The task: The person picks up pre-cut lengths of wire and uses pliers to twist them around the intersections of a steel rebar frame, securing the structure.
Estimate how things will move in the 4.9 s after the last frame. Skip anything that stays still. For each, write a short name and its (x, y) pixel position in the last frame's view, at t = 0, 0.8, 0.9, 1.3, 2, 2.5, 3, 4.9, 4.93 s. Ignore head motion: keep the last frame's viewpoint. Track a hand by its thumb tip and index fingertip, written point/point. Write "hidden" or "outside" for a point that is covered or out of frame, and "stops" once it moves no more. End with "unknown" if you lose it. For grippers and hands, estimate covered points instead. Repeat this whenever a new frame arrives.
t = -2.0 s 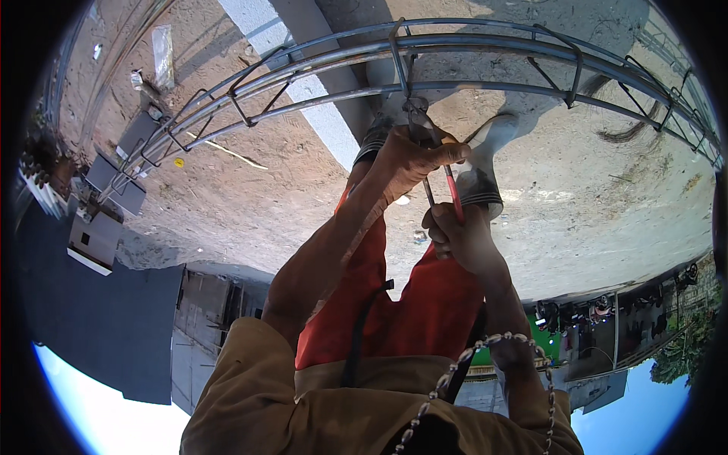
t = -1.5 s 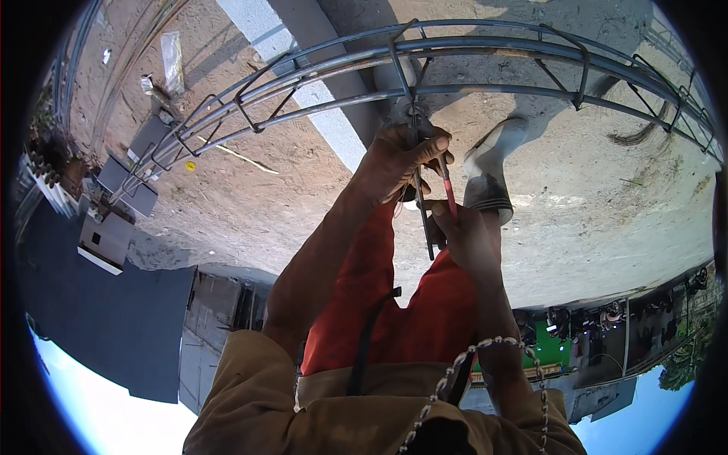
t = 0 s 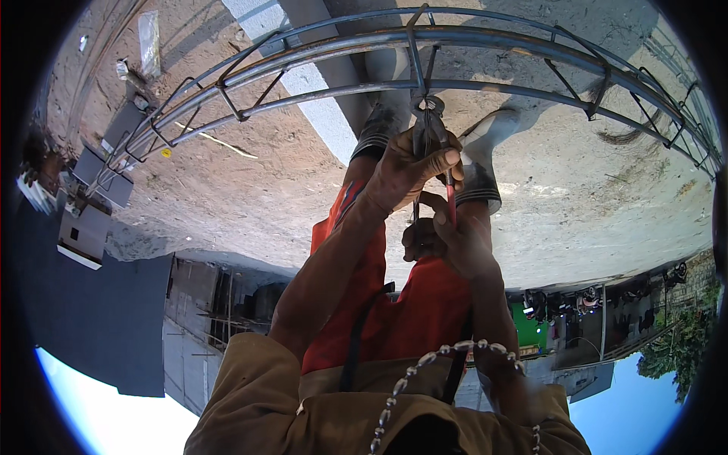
red-handled steel pliers: (432, 148) (427, 133) (425, 130) (431, 126) (436, 139) (431, 143) (405, 159) (427, 144) (427, 143)
left hand: (455, 153)/(456, 149) (458, 122)/(447, 161) (455, 121)/(448, 159) (452, 110)/(457, 149) (477, 136)/(466, 163) (450, 122)/(453, 152) (431, 144)/(417, 151) (423, 150)/(417, 163) (422, 151)/(418, 165)
right hand: (447, 200)/(431, 197) (436, 195)/(435, 228) (435, 210)/(426, 224) (444, 202)/(469, 182) (436, 216)/(429, 222) (450, 200)/(445, 204) (414, 232)/(427, 217) (425, 232)/(409, 220) (425, 232)/(409, 224)

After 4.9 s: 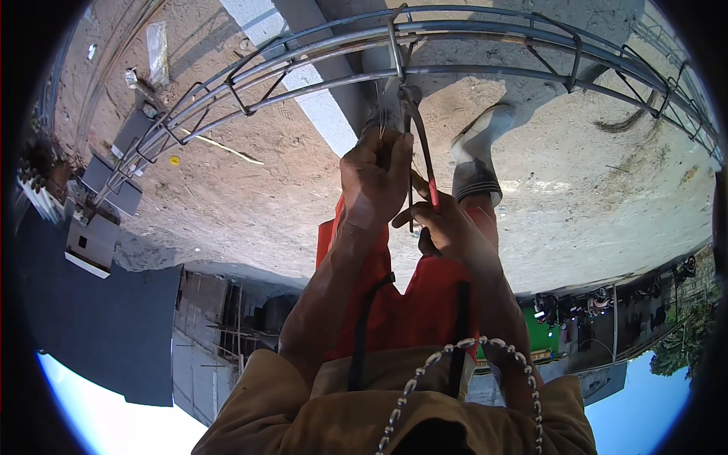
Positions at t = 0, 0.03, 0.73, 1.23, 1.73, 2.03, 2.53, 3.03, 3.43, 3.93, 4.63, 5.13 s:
bundle of thin tie wires: (382, 127) (385, 127) (389, 135) (388, 135) (387, 149) (390, 139) (387, 137) (382, 137) (357, 146) (338, 117) (356, 125) (358, 123)
left hand: (411, 134)/(407, 147) (410, 136)/(408, 149) (399, 156)/(395, 166) (397, 154)/(392, 161) (397, 152)/(392, 162) (398, 159)/(391, 165) (396, 161)/(388, 169) (391, 159)/(387, 168) (387, 158)/(377, 171) (330, 122)/(362, 129) (391, 156)/(386, 152) (385, 137)/(394, 145)
right hand: (422, 219)/(406, 208) (423, 220)/(406, 212) (398, 217)/(382, 204) (393, 217)/(382, 222) (392, 208)/(389, 216) (396, 218)/(386, 213) (386, 217)/(379, 222) (378, 215)/(372, 222) (389, 184)/(382, 215) (391, 218)/(401, 183) (395, 225)/(390, 200) (408, 187)/(386, 205)

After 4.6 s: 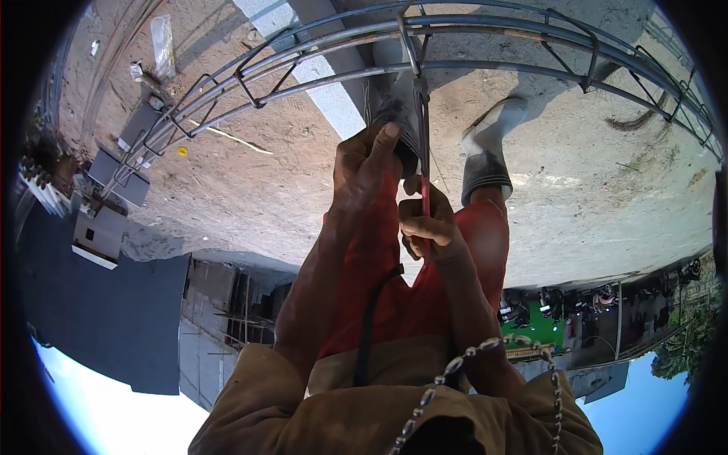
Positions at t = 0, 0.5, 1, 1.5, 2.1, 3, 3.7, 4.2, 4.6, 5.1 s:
red-handled steel pliers: (424, 136) (427, 132) (435, 135) (433, 130) (434, 124) (428, 125) (465, 170) (489, 179) (490, 169) (489, 160)
bundle of thin tie wires: (369, 118) (371, 116) (382, 116) (392, 114) (398, 114) (405, 114) (430, 141) (397, 109) (372, 99) (406, 107)
left hand: (404, 150)/(399, 145) (399, 131)/(406, 139) (399, 126)/(417, 134) (453, 127)/(443, 131) (457, 123)/(435, 148) (417, 120)/(435, 136) (434, 150)/(442, 150) (421, 103)/(424, 107) (388, 93)/(394, 95) (423, 107)/(423, 106)
right hand: (409, 220)/(403, 195) (422, 182)/(399, 200) (449, 182)/(428, 201) (455, 189)/(453, 174) (462, 168)/(442, 180) (428, 180)/(420, 192) (462, 220)/(458, 223) (484, 219)/(477, 225) (483, 213)/(480, 216) (472, 209)/(467, 215)

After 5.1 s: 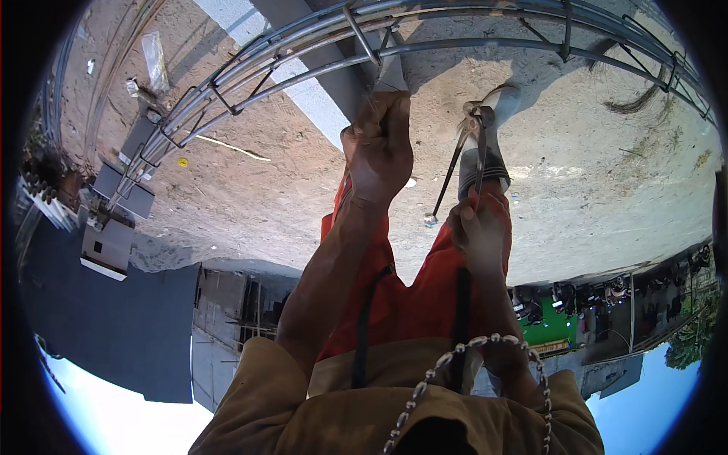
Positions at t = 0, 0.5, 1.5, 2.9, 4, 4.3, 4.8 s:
red-handled steel pliers: (475, 150) (497, 156) (394, 115) (396, 118) outside outside outside
bundle of thin tie wires: (375, 100) (417, 119) (356, 101) (349, 86) (339, 104) (358, 98) (317, 43)
left hand: (393, 98)/(393, 97) (439, 128)/(435, 116) (398, 87)/(409, 93) (356, 88)/(381, 99) (323, 120)/(336, 116) (373, 100)/(400, 101) (336, 35)/(364, 23)
right hand: (461, 203)/(457, 210) (479, 202)/(474, 204) (443, 158)/(431, 173) (397, 160)/(394, 173) (517, 82)/(565, 51) (475, 125)/(478, 80) (449, 85)/(438, 70)

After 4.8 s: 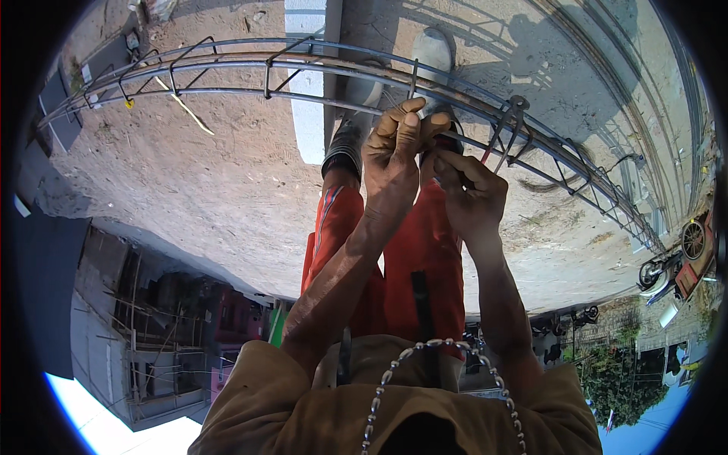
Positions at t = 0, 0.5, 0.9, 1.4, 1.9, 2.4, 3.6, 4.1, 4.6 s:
single length of tie wire: hidden hidden (436, 77) (418, 80) (409, 87) (415, 92) (423, 99) (416, 95) (419, 91)
left hand: (414, 114)/(426, 110) (404, 119)/(395, 110) (404, 98)/(411, 74) (405, 90)/(404, 76) (383, 99)/(375, 94) (403, 101)/(397, 106) (432, 100)/(424, 101) (411, 104)/(413, 92) (401, 98)/(402, 92)
right hand: (444, 165)/(442, 153) (489, 152)/(485, 145) (489, 79)/(490, 73) (438, 83)/(437, 80) (431, 84)/(426, 80) (433, 79)/(437, 77) (425, 112)/(427, 106) (421, 116)/(416, 88) (440, 98)/(448, 96)

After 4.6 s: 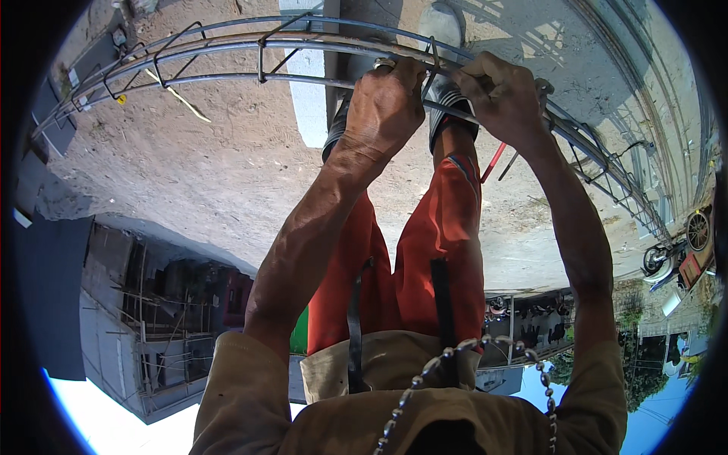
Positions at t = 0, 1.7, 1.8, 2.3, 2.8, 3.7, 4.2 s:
single length of tie wire: (436, 68) (434, 73) (432, 66) (431, 68) (435, 62) (433, 49) (442, 55)
left hand: (416, 76)/(416, 68) (433, 73)/(434, 61) (433, 66)/(424, 53) (434, 64)/(420, 72) (436, 48)/(415, 55) (429, 74)/(437, 32) (445, 91)/(437, 67)
right hand: (459, 76)/(468, 74) (447, 88)/(439, 83) (461, 72)/(443, 70) (455, 69)/(433, 68) (451, 83)/(456, 69) (442, 58)/(442, 55) (462, 62)/(458, 56)

